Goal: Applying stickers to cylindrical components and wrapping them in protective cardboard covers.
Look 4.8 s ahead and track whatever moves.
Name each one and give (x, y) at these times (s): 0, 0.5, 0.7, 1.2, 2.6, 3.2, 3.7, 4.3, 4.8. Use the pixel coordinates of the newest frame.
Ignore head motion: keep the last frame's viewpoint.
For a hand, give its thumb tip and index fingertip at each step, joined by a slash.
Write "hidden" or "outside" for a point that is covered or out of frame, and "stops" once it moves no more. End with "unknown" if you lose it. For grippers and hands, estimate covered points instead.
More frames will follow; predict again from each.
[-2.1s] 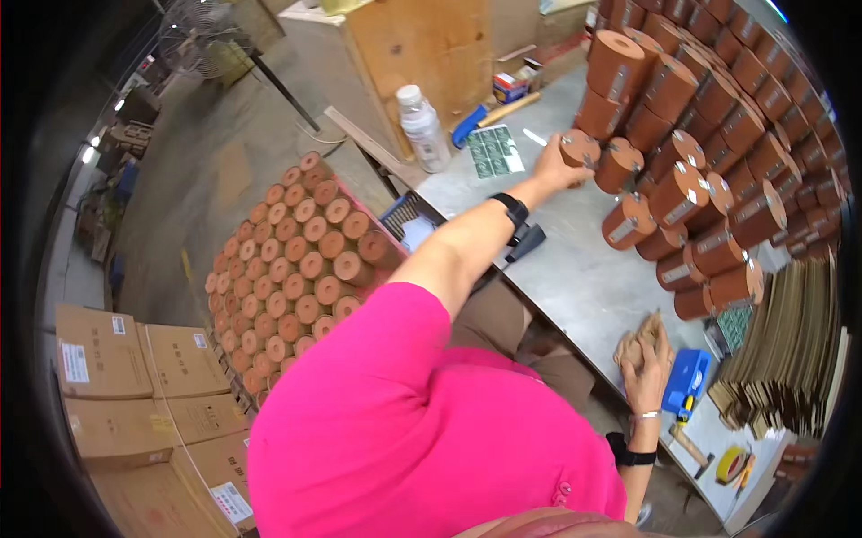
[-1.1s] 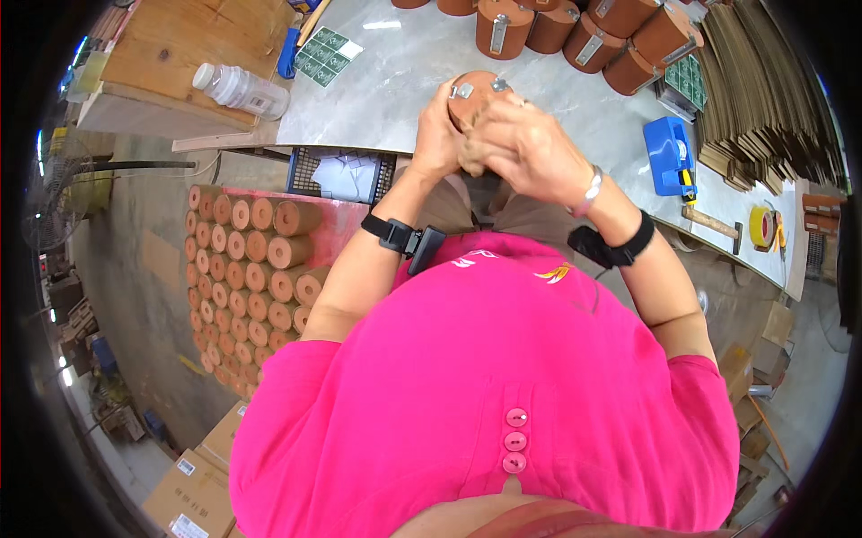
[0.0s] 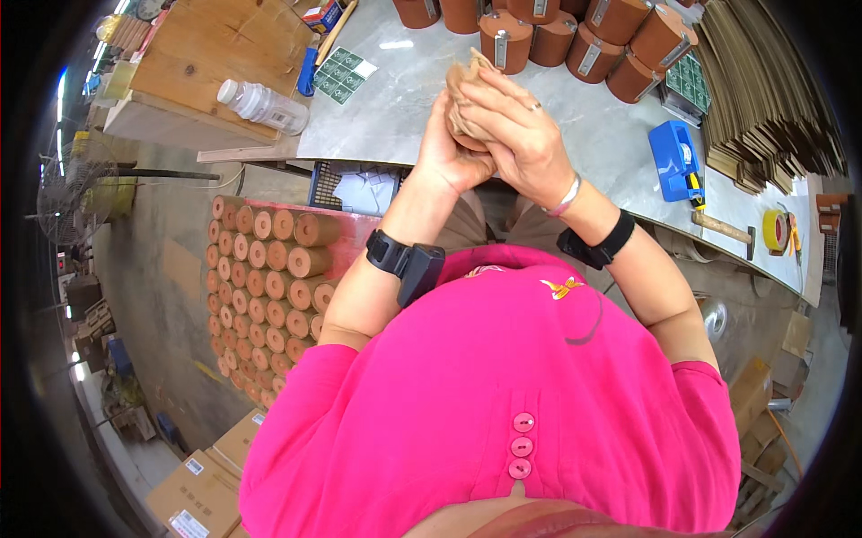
terracotta cylinder with metal strips: (465, 124) (490, 86) (508, 75) (503, 107) (497, 121) (501, 115) (512, 117) (499, 112) (499, 112)
crumpled tan cloth: (469, 102) (571, 105) (512, 106) (587, 92) (535, 116) (618, 126) stops
sheet of green stickers: (343, 74) (343, 74) (343, 74) (343, 74) (343, 74) (343, 74) (343, 78) (408, 138) (455, 102)
left hand: (442, 87)/(488, 81) (443, 49)/(491, 59) (466, 50)/(508, 55) (453, 74)/(515, 78) (450, 92)/(506, 100) (516, 123)/(497, 82) (412, 105)/(366, 85) (419, 163)/(422, 141) (451, 157)/(457, 126)
right hand: (482, 126)/(472, 109) (575, 126)/(576, 78) (512, 116)/(496, 85) (584, 64)/(579, 56) (534, 108)/(548, 84) (510, 152)/(543, 92) (517, 146)/(546, 101) (558, 128)/(564, 97) (527, 110)/(528, 85)

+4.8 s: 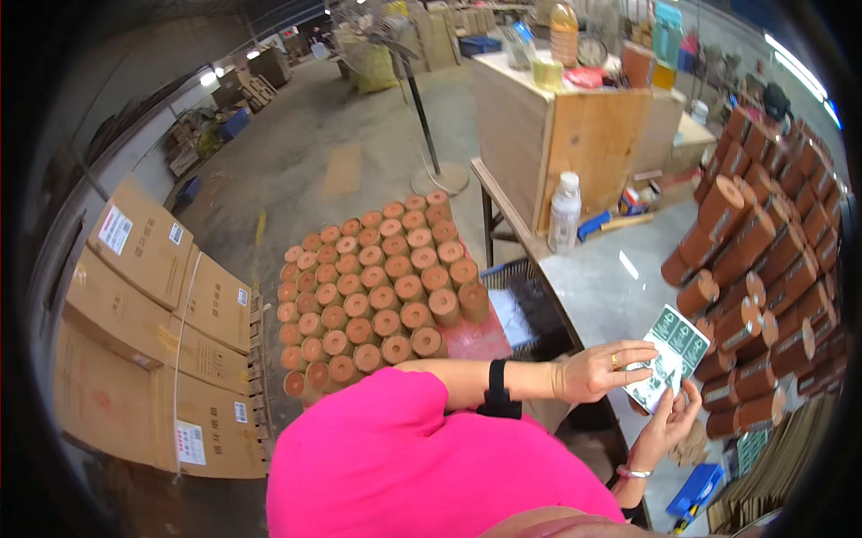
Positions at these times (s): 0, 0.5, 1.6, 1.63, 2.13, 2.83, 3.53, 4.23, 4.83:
sheet of green stickers: (667, 356) (635, 342) (645, 321) (643, 317) (631, 317) (621, 281) (610, 277) stops
small green sticker: hidden hidden (642, 338) (640, 339) (631, 356) (678, 347) (651, 370) (652, 386) (668, 387)
left hand: (621, 375)/(647, 365) (622, 351)/(628, 348) (625, 339)/(630, 335) (624, 339)/(630, 335) (629, 350)/(631, 340) (599, 301)/(601, 292) (655, 360)/(649, 366) (650, 378)/(650, 382) (655, 384)/(661, 384)
right hand: (671, 391)/(685, 378) (654, 363)/(660, 362) (636, 360)/(651, 353) (630, 361)/(645, 353) (630, 365)/(635, 359) (684, 358)/(682, 362) (650, 378)/(653, 381) (657, 390)/(656, 395) (668, 396)/(669, 399)

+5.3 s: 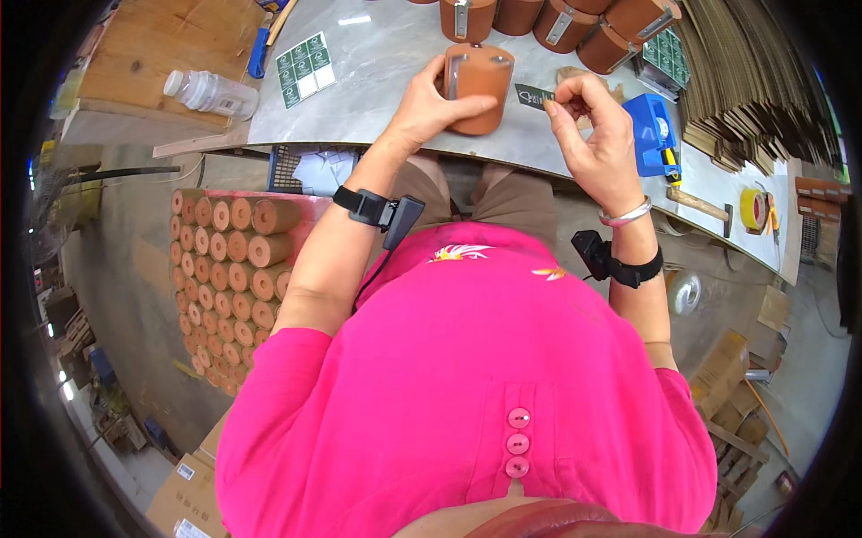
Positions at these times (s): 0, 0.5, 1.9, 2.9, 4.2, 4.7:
terracotta cylinder with metal strips: (477, 89) (477, 116) (471, 122) (493, 162) (394, 108) (443, 134)
small green sticker: (533, 97) (489, 117) (483, 121) hidden (394, 106) (450, 120)
left hand: (492, 98)/(470, 53) (458, 74)/(484, 88) (488, 131)/(488, 102) (486, 130)/(502, 129) (390, 128)/(420, 73) (442, 131)/(458, 115)
right hand: (551, 106)/(561, 102) (502, 109)/(507, 98) (496, 111)/(495, 98) (506, 65)/(513, 57) unknown

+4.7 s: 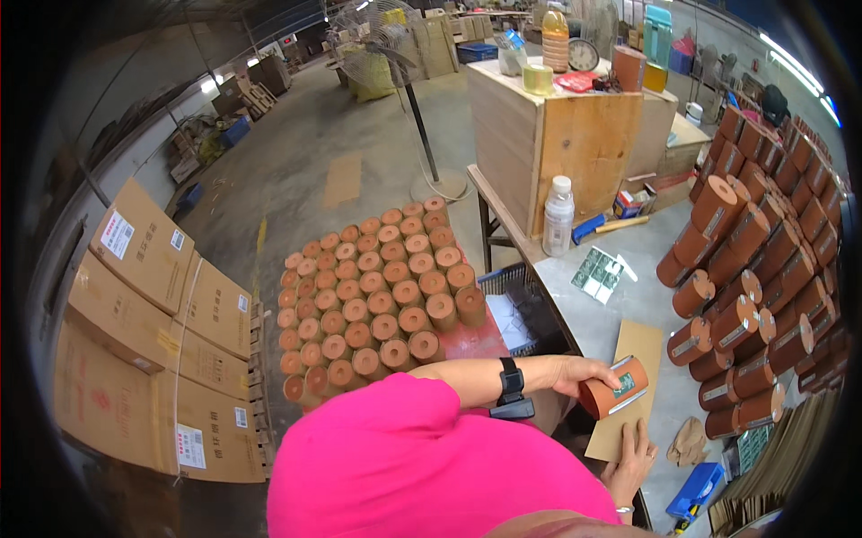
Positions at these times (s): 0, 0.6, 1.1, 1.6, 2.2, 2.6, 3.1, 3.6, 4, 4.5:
terracotta cylinder with metal strips: (613, 387) (628, 370) (630, 375) (629, 374) (628, 378) (636, 369) (634, 375) (631, 377) (623, 384) (622, 381)
brown cardboard wrap: (628, 397) (614, 393) (612, 397) (611, 396) (613, 398) (630, 376) (636, 372) (633, 372) (626, 377) (629, 369)
left hand: (618, 386)/(627, 386) (612, 388)/(639, 344) (613, 389)/(643, 352) (612, 389)/(641, 353) (636, 372)/(645, 354) (641, 365)/(643, 361) (630, 378)/(637, 359) (633, 371)/(638, 359) (630, 366)/(634, 367) (634, 363)/(635, 368)
right hand: (615, 461)/(630, 428) (604, 445)/(617, 418) (606, 440)/(614, 419) (606, 439)/(613, 418) (612, 434)/(620, 425) (644, 383)/(654, 382) (642, 382)/(658, 373) (642, 368)/(650, 366) (646, 375)/(646, 377) (608, 400)/(642, 371)

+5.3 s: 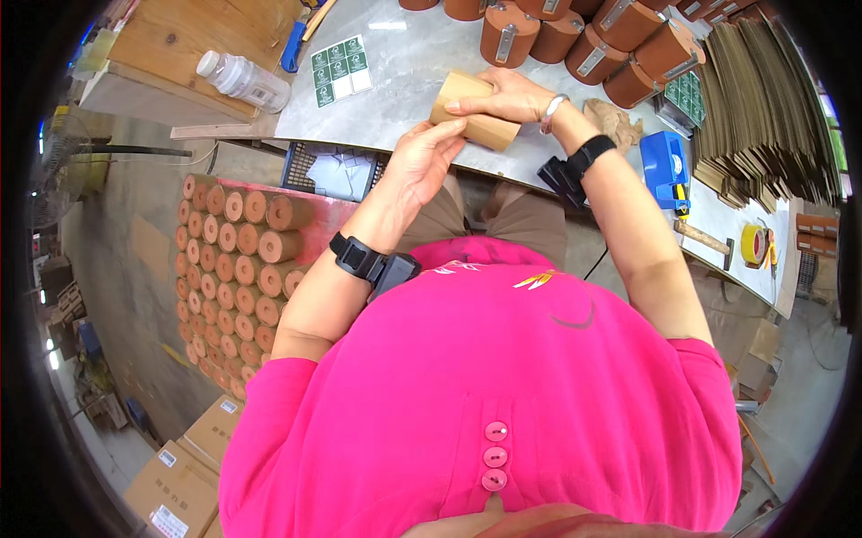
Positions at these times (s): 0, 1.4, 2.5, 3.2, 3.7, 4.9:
terracotta cylinder with metal strips: (477, 112) (514, 122) (553, 136) (669, 140) (664, 143) hidden
brown cardboard wrap: (477, 112) (512, 132) (553, 136) (669, 140) (664, 143) hidden
left hand: (458, 118)/(459, 109) (524, 156)/(503, 101) (528, 149)/(544, 97) (675, 140)/(664, 142) (675, 139)/(660, 142) (662, 184)/(654, 140)
right hand: (451, 110)/(469, 99) (494, 155)/(523, 103) (557, 161)/(571, 119) (666, 176)/(655, 182) (682, 195)/(671, 200) (672, 178)/(668, 186)

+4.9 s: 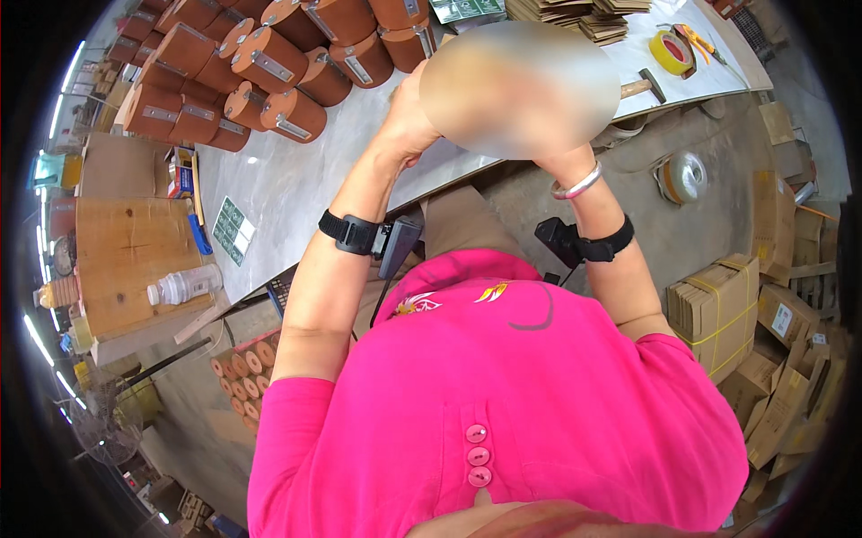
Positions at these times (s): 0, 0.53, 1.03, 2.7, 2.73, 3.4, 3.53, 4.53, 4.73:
terracotta cylinder with metal strips: hidden (418, 174) (319, 285) hidden hidden hidden hidden hidden hidden
crumpled tan cloth: hidden hidden hidden (430, 100) (427, 101) (420, 127) (419, 119) (325, 183) (350, 189)
brown cardboard wrap: hidden (419, 181) (322, 286) hidden hidden hidden hidden hidden hidden
terracotta cylinder with metal strips: (269, 59) (269, 59) (269, 59) (269, 59) (269, 59) (264, 65) (263, 89) (330, 186) (337, 179)
left hand: (488, 104)/(461, 71) (414, 168)/(423, 101) (280, 295)/(306, 258) (277, 274)/(276, 262) (277, 253)/(272, 240) (302, 61)/(254, 68) (306, 88)/(255, 79) (379, 190)/(332, 156) (382, 190)/(331, 156)
right hand: (487, 91)/(498, 97) (426, 162)/(445, 70) (380, 193)/(349, 163) (440, 117)/(435, 87) (434, 114)/(429, 82) (422, 142)/(419, 113) (423, 137)/(422, 114) (338, 187)/(323, 182) (356, 181)/(335, 179)

